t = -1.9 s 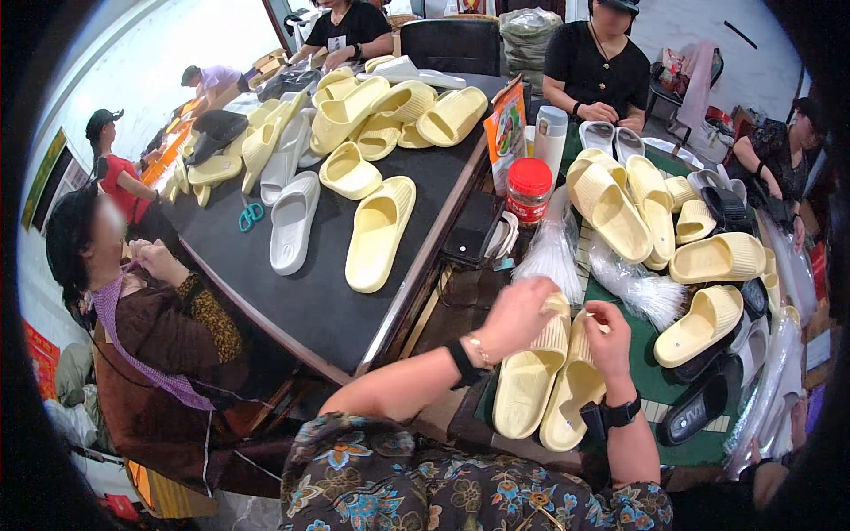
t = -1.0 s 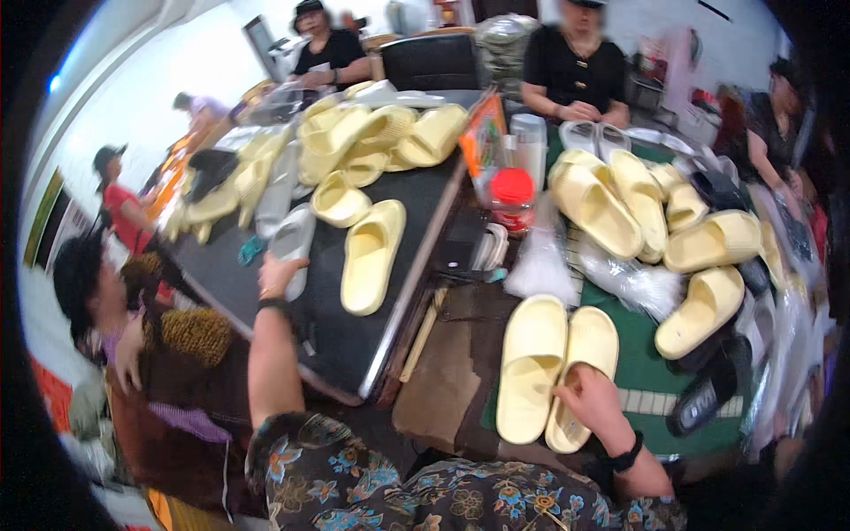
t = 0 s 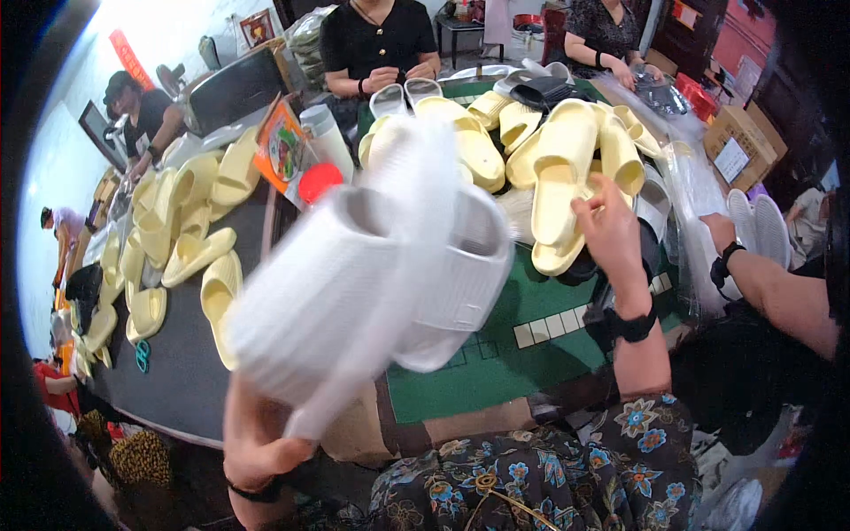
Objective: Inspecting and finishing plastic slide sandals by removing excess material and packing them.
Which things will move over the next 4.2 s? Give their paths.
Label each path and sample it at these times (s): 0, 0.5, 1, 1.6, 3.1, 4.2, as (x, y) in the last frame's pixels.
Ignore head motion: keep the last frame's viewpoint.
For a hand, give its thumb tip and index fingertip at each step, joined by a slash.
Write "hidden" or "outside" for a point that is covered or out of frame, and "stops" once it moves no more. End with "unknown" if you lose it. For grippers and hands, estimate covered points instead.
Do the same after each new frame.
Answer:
yellow slide sandal: (560, 173) (540, 195) stops
yellow slide sandal: (619, 157) (615, 202) stops
light gray slide sandal: (339, 292) (482, 326) (517, 385) (521, 376) (430, 341) (429, 355)
light gray slide sandal: (456, 279) (450, 303) (493, 301) (489, 305) (499, 348) (492, 353)
left hand: (295, 441)/(273, 341) (422, 389)/(454, 366) (472, 363)/(464, 329) (496, 424)/(501, 397) (446, 377)/(408, 325) (395, 302)/(389, 276)
right hand: (576, 202)/(593, 181) (541, 272)/(533, 259) (558, 282)/(548, 277) (554, 285)/(547, 286) (518, 285)/(511, 273) (424, 273)/(435, 271)

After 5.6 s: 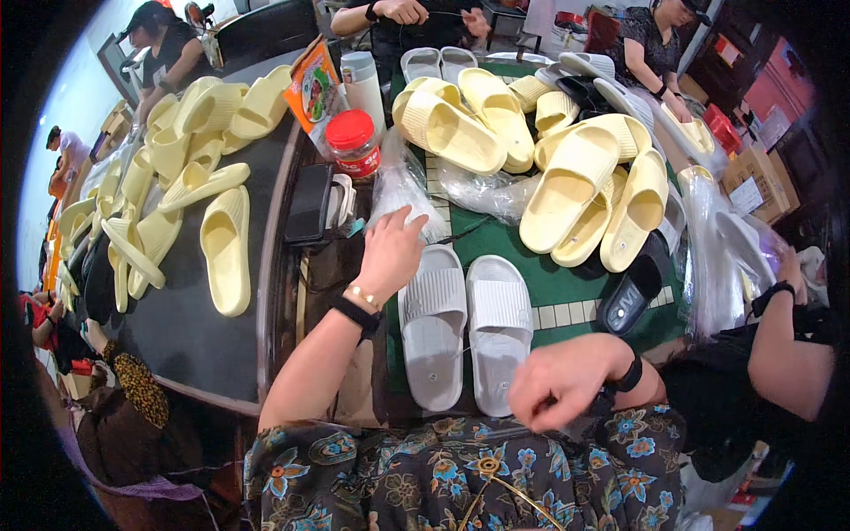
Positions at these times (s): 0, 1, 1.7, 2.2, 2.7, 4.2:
thin clear plastic tie: (481, 348) (477, 355) (459, 352) (461, 354) (460, 351) (459, 347)
left hand: (416, 246)/(425, 220) (446, 364)/(447, 372) (423, 418)/(442, 404) (439, 423)/(456, 409) (420, 419)/(440, 405) (417, 420)/(438, 400)
right hand: (544, 434)/(548, 426) (505, 360)/(508, 354) (509, 405)/(514, 400) (508, 395)/(517, 392) (506, 387)/(512, 383) (506, 385)/(512, 381)

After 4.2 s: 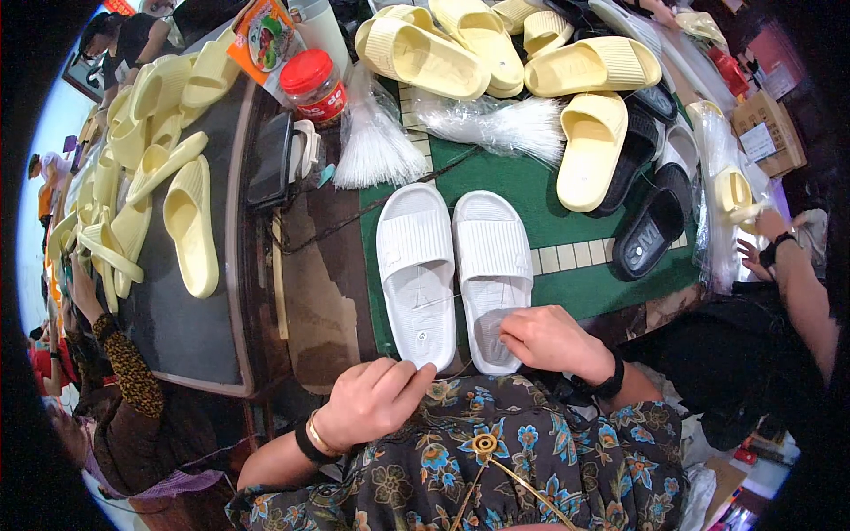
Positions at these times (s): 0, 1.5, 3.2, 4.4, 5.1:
light gray slide sandal: (417, 275) (417, 273) (416, 264) (425, 290) (425, 290)
thin clear plastic tie: (449, 300) (451, 296) (448, 219) hidden (447, 196)
left hand: (407, 388)/(426, 366) (402, 301)/(414, 279) (440, 303)/(440, 268) (458, 204)/(460, 190) (436, 210)/(432, 197)
right hand: (505, 339)/(512, 335) (505, 314)/(497, 281) (438, 193)/(460, 188) (464, 191)/(476, 199) (462, 208)/(463, 176)

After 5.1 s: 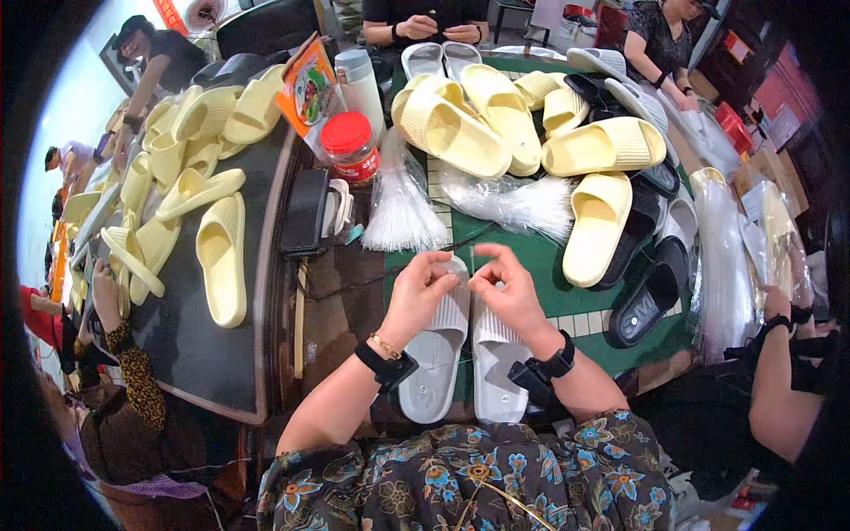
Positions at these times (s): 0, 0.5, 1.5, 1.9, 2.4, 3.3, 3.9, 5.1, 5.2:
light gray slide sandal: (501, 352) (501, 352) (501, 352) (501, 352) (501, 352) (501, 352) (501, 352) (500, 327) (500, 327)
left hand: (453, 278)/(450, 265) (449, 277)/(448, 271) (446, 270)/(455, 268) (452, 279)/(457, 274) (463, 281)/(462, 279) (465, 280)/(465, 277) (467, 284)/(468, 279) (181, 263)/(136, 245) (179, 261)/(135, 246)
right hand: (477, 278)/(480, 249) (480, 280)/(480, 278) (479, 285)/(481, 284) (475, 284)/(477, 284) (479, 285)/(481, 284) (479, 282)/(479, 281) (479, 282)/(479, 282) (467, 366)/(492, 363) (464, 362)/(492, 361)

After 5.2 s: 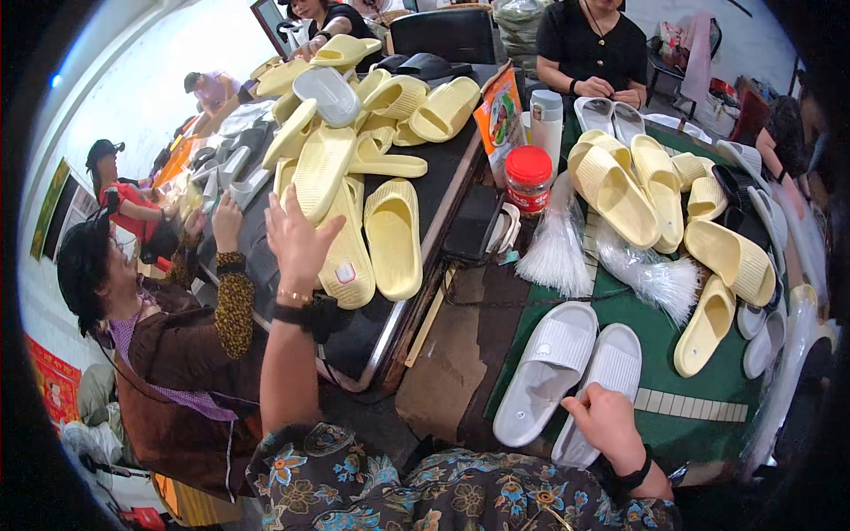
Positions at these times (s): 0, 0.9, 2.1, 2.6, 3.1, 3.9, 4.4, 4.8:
light gray slide sandal: (546, 373) (579, 376) (708, 343) stops
light gray slide sandal: (604, 382) (638, 350) (731, 383) stops
yellow slide sandal: (323, 170) (238, 196) (197, 200) (548, 305) (527, 328) (521, 363) (522, 362) (535, 362)
yellow slide sandal: (291, 131) (273, 167) (412, 225) (603, 334) (600, 356) (579, 368) stops
left hand: (333, 221)/(289, 189) (282, 256)/(258, 242) (223, 422)/(244, 280) (475, 346)/(513, 347) (484, 369)/(483, 335) (482, 383)/(484, 355) (481, 380)/(483, 359) (510, 374)/(510, 324)
right hand: (564, 403)/(585, 410) (614, 385)/(616, 389) (603, 372)/(621, 342) (600, 374)/(615, 349) (602, 390)/(629, 361) (614, 353)/(614, 345) (631, 290)/(636, 285) (649, 297)/(657, 292)

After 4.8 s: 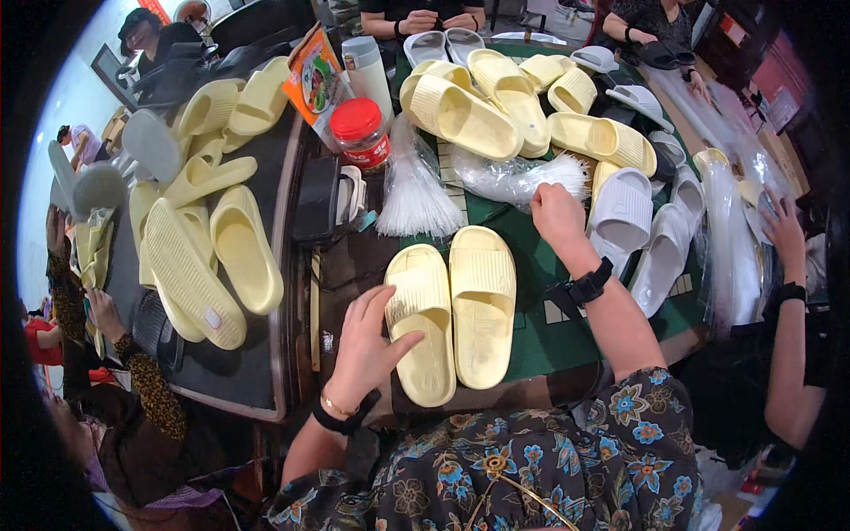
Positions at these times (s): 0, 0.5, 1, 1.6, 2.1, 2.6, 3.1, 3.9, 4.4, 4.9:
thin clear plastic tie: hidden hidden (554, 199) (570, 212) (534, 252) (522, 262) (447, 400) (411, 358) (391, 333) (370, 316)
left hand: (415, 338)/(391, 288) (442, 328)/(426, 256) (443, 318)/(423, 250) (431, 293)/(422, 257) (522, 303)/(531, 276) (519, 286)/(520, 280) (473, 406)/(478, 406) (472, 383)/(483, 377) (412, 338)/(426, 342) (359, 314)/(378, 313)
right hand: (535, 206)/(542, 198) (555, 210)/(561, 203) (560, 208)/(559, 208) (580, 222)/(581, 223) (544, 289)/(544, 290) (517, 205)/(518, 196) (519, 197)/(517, 200) (509, 204)/(514, 196) (499, 272)/(488, 256) (515, 347)/(509, 326)

